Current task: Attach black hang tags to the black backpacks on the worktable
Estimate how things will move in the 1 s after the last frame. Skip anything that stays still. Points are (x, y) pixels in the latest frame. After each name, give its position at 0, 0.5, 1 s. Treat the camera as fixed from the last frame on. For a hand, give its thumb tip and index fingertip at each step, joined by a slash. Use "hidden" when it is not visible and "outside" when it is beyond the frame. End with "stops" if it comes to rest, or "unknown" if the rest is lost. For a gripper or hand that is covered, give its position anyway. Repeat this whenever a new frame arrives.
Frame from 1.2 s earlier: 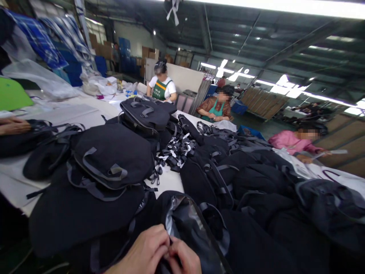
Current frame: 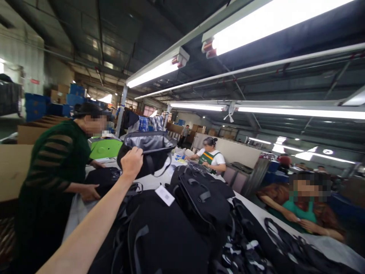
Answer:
black bag with grey straps and silver lining: (145, 152) (128, 187) (141, 202)
left hand: (142, 155)/(141, 156) (128, 203)/(133, 202) outside

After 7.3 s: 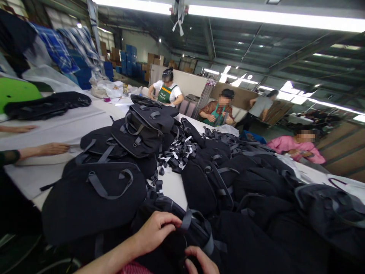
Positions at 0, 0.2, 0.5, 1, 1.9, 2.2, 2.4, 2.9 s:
black hang tag with white back: hidden (183, 260) (175, 254) (171, 255) hidden hidden hidden hidden
left hand: (174, 228)/(183, 230) (173, 226)/(181, 231) (168, 228)/(179, 207) (177, 236)/(175, 243) (173, 253)/(167, 262) (172, 254)/(165, 259) (172, 257)/(164, 261) (176, 250)/(175, 256)

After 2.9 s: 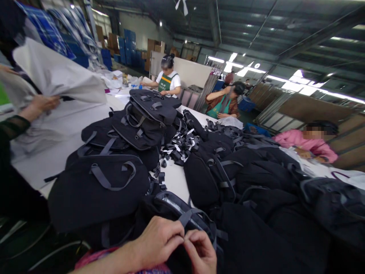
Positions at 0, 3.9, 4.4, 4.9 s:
black bag with grey straps and silver lining: (180, 221) (42, 105) stops
black bag with grey straps and silver lining: (98, 192) (110, 193) (134, 192) (137, 192)
left hand: (180, 240)/(178, 245) (103, 164)/(105, 159) (107, 187)/(118, 189) (125, 189)/(130, 187)

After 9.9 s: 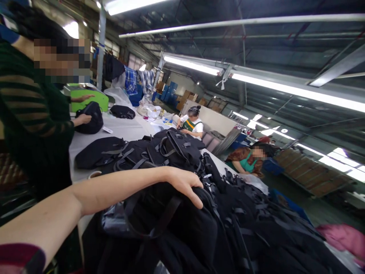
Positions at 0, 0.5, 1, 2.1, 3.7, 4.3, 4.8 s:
black bag with grey straps and silver lining: (174, 225) (175, 234) (172, 233) (175, 249) (180, 238) (177, 234) (170, 236)
black hang tag with white back: hidden outside hidden outside hidden hidden (185, 254)
left hand: (201, 211)/(198, 203) (203, 226)/(199, 223) (201, 226)/(200, 224) (154, 228)/(166, 221) (174, 224)/(177, 228) (171, 229)/(175, 234) (172, 220)/(172, 226)

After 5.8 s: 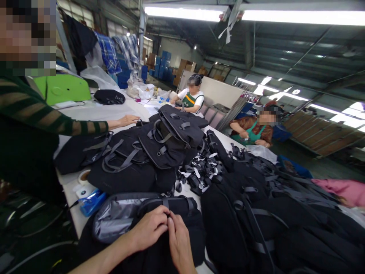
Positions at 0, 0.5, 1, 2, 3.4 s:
black hang tag with white back: (168, 232) (154, 231) (156, 229) hidden hidden
left hand: (167, 226)/(168, 232) (160, 219)/(157, 224) (157, 219)/(153, 220) (162, 219)/(160, 227) (168, 234)/(166, 250)
right hand: (172, 218)/(165, 216) (165, 221)/(161, 212) (164, 221)/(160, 219) (177, 220)/(173, 224) (174, 231)/(171, 238)

